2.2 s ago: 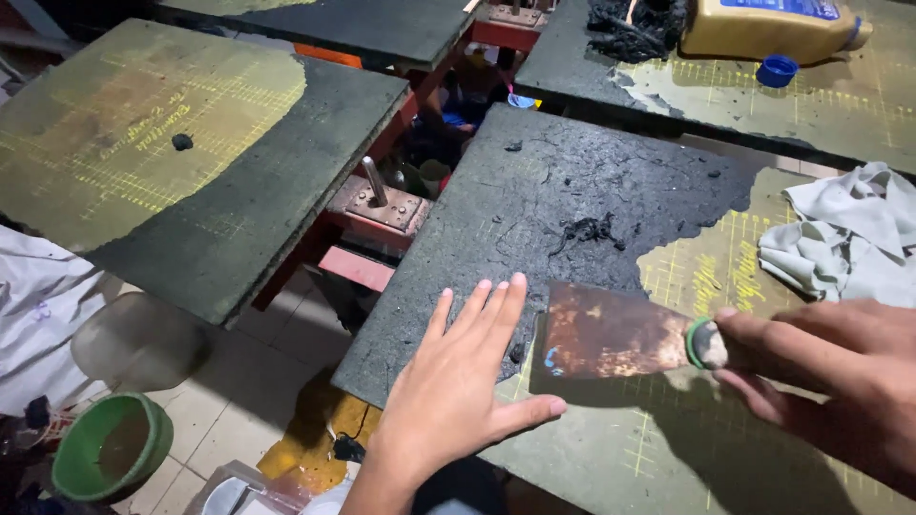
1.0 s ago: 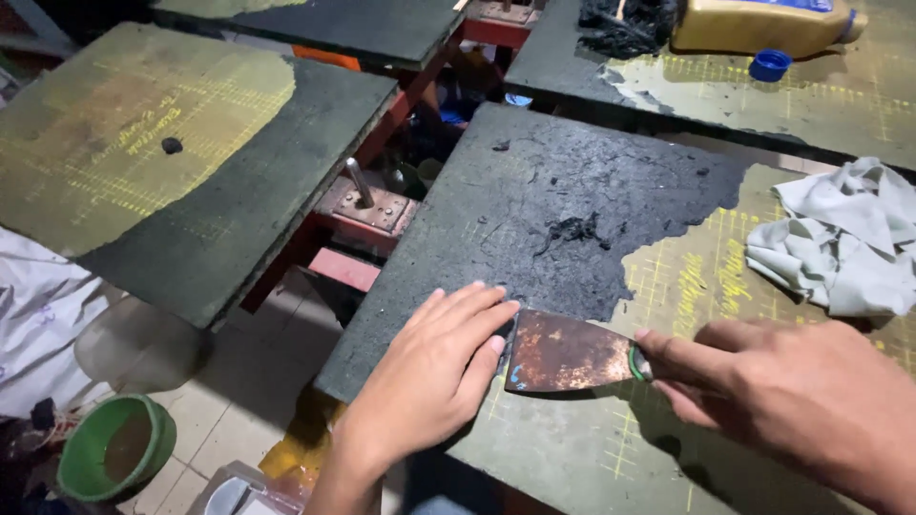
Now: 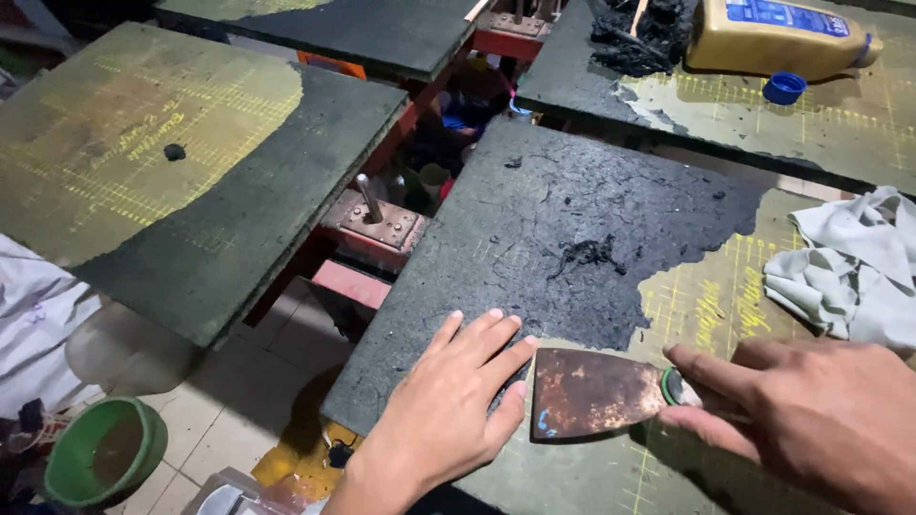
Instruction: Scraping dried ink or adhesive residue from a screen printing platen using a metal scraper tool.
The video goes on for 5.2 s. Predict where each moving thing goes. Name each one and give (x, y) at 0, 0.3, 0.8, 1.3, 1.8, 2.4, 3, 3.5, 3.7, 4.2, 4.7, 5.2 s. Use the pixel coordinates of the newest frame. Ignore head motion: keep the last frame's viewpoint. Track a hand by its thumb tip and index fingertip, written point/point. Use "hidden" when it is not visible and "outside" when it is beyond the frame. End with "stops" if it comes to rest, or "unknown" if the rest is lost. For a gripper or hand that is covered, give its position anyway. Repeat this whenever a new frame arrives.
rusty metal scraper: (621, 392) (613, 385) (610, 385) (611, 386) (634, 391) (607, 379) (640, 389) (630, 381) (623, 385) (619, 387) (623, 392) (610, 392)
left hand: (519, 386)/(532, 344) (522, 383)/(528, 343) (521, 383)/(532, 343) (517, 380)/(532, 345) (513, 380)/(544, 328) (512, 375)/(526, 340) (535, 382)/(543, 338) (519, 376)/(529, 348) (520, 382)/(525, 339) (525, 373)/(533, 358) (533, 380)/(539, 354) (535, 377)/(521, 351)
right hand: (671, 419)/(672, 350) (659, 421)/(667, 350) (645, 427)/(690, 379) (641, 415)/(688, 370) (685, 426)/(689, 351) (648, 411)/(696, 385) (692, 425)/(699, 352) (675, 412)/(685, 360) (680, 411)/(675, 363) (705, 419)/(637, 361) (691, 440)/(648, 361) (651, 438)/(633, 364)

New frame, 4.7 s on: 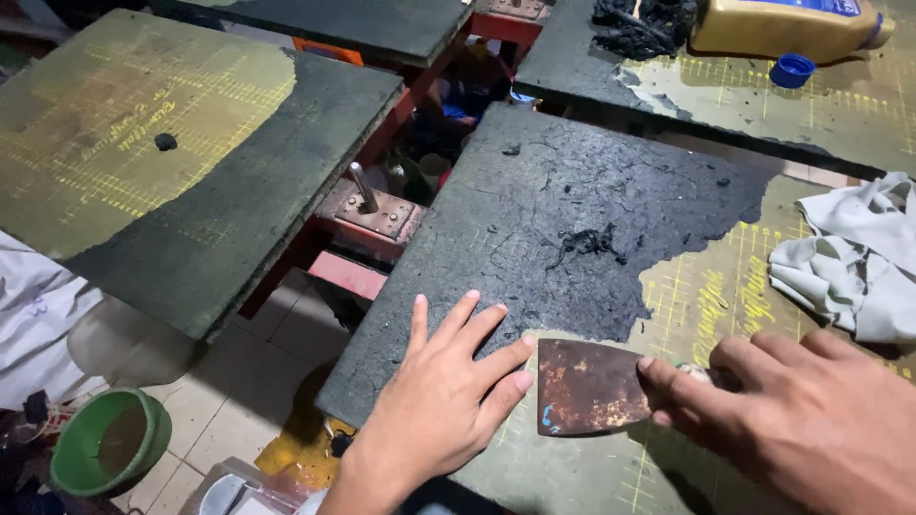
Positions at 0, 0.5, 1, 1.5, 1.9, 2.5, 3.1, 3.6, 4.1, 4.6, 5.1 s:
left hand: (525, 375)/(532, 348) (526, 373)/(514, 346) (520, 370)/(527, 366) (509, 385)/(498, 373) (501, 376)/(496, 380) (505, 372)/(503, 335) (509, 370)/(508, 371) (524, 387)/(510, 370) (521, 365)/(518, 375) (547, 383)/(498, 293) (519, 370)/(505, 303)
right hand: (687, 434)/(644, 354) (646, 433)/(629, 358) (672, 419)/(637, 355) (678, 414)/(635, 348) (668, 425)/(632, 352) (685, 419)/(662, 373) (693, 416)/(641, 355) (652, 424)/(640, 369) (680, 424)/(681, 373) (684, 422)/(657, 361) (683, 459)/(635, 367)

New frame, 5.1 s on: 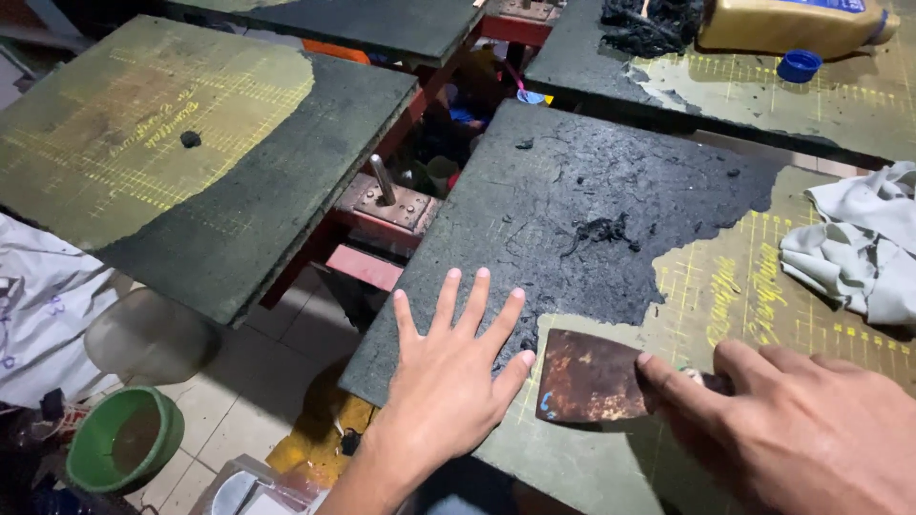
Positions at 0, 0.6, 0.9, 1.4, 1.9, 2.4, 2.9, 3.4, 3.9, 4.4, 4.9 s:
rusty metal scraper: (620, 379) (610, 361) (610, 355) (617, 367) (611, 366) (655, 339) (604, 357) (606, 352) (645, 368) (614, 348) (600, 341)
left hand: (532, 351)/(519, 289) (508, 372)/(545, 323) (501, 362)/(543, 315) (527, 387)/(540, 349) (531, 387)/(537, 351) (537, 388)/(548, 349) (527, 372)/(532, 346) (523, 373)/(525, 348) (549, 386)/(541, 320) (531, 364)/(528, 327) (518, 359)/(519, 329)
right hand: (693, 438)/(645, 351) (708, 408)/(639, 338) (705, 410)/(638, 335) (664, 405)/(662, 363) (663, 406)/(642, 346) (693, 361)/(686, 326) (637, 385)/(632, 339) (638, 384)/(629, 333) (689, 394)/(691, 355) (653, 371)/(647, 332) (639, 373)/(639, 320)

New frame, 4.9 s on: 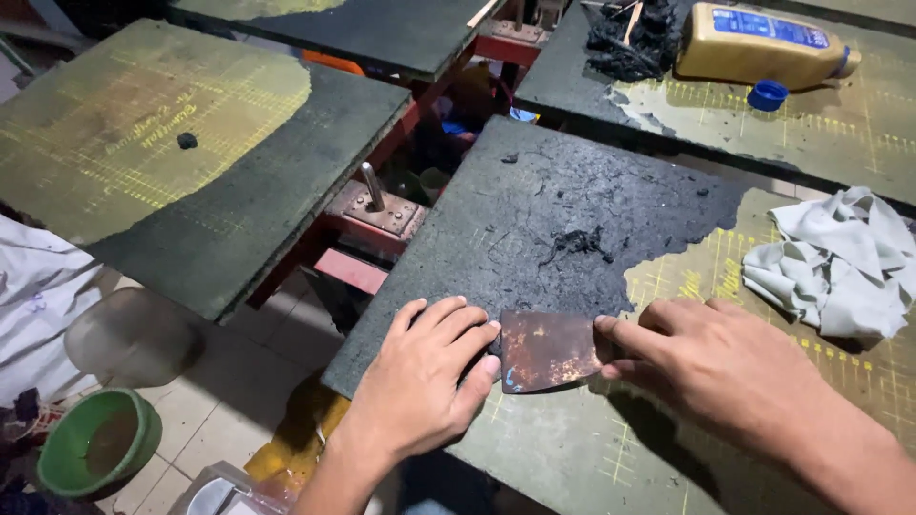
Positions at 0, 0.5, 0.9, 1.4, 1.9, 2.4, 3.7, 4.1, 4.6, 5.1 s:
rusty metal scraper: (572, 348) (595, 381) (597, 359) (595, 376) (589, 370) (599, 364) (612, 328) (604, 349) (592, 365) (582, 357)
left hand: (493, 361)/(496, 334) (503, 371)/(512, 334) (497, 364)/(503, 343) (504, 393)/(516, 360) (511, 392)/(509, 359) (500, 379)/(489, 369) (495, 377)/(500, 309) (489, 373)/(497, 316) (498, 364)/(508, 312) (494, 362)/(509, 313)
right hand: (608, 378)/(609, 329) (639, 408)/(614, 354) (654, 378)/(621, 318) (644, 401)/(617, 346) (628, 412)/(613, 345) (640, 382)/(616, 342) (655, 359)/(639, 316) (685, 362)/(682, 327) (665, 372)/(591, 334) (650, 354)/(579, 329)

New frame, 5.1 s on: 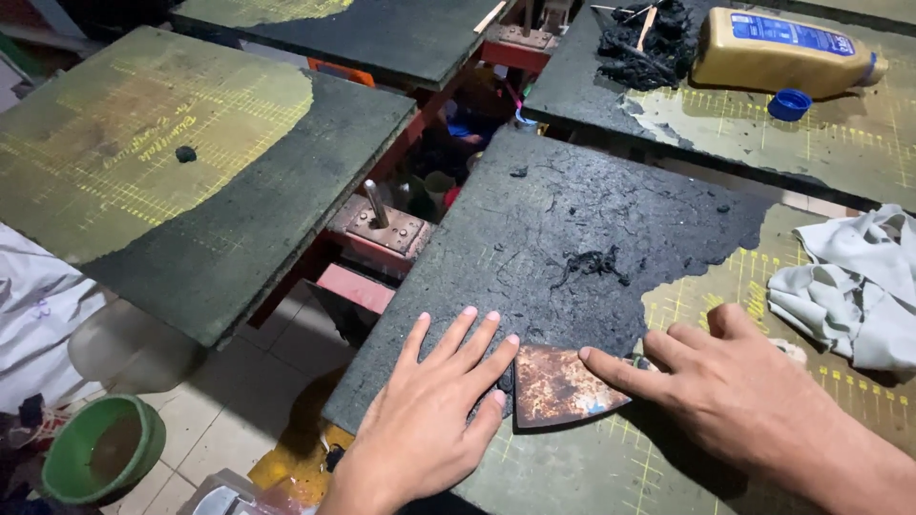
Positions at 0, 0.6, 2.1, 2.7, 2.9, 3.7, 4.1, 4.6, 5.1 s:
rusty metal scraper: (593, 383) (604, 396) (585, 384) (581, 384) (580, 383) (584, 391) (580, 388) (569, 382) (597, 402)
left hand: (500, 393)/(516, 339) (496, 397)/(520, 350) (494, 392)/(500, 342) (491, 412)/(504, 365) (492, 410)/(505, 365) (490, 415)/(509, 392) (505, 422)/(506, 392) (481, 413)/(496, 393) (497, 419)/(511, 398)
right hand: (664, 382)/(589, 354) (716, 364)/(605, 350) (611, 425)/(601, 344) (604, 431)/(601, 344) (602, 432)/(600, 343) (608, 432)/(608, 355) (604, 425)/(622, 363) (578, 414)/(597, 366) (631, 437)/(603, 353)

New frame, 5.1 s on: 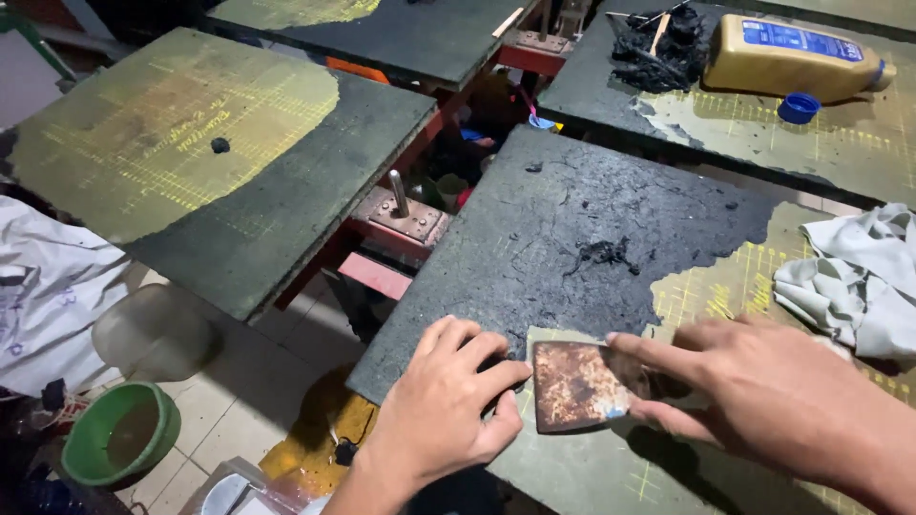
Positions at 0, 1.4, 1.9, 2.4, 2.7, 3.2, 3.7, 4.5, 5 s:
rusty metal scraper: (604, 383) (601, 376) (598, 375) (598, 379) (592, 383) (587, 394) (600, 398) (588, 386) (581, 400)
left hand: (509, 392)/(522, 374) (487, 362)/(507, 369) (526, 386)/(525, 367) (501, 407)/(530, 379) (495, 403)/(519, 376) (503, 393)/(515, 372) stops
right hand: (635, 415)/(610, 337) (629, 411)/(622, 361) (628, 415)/(622, 361) (639, 414)/(604, 360) (604, 436)/(578, 351) (597, 450)/(583, 359) (615, 439)/(597, 371) (607, 441)/(599, 365) (592, 453)/(590, 384)

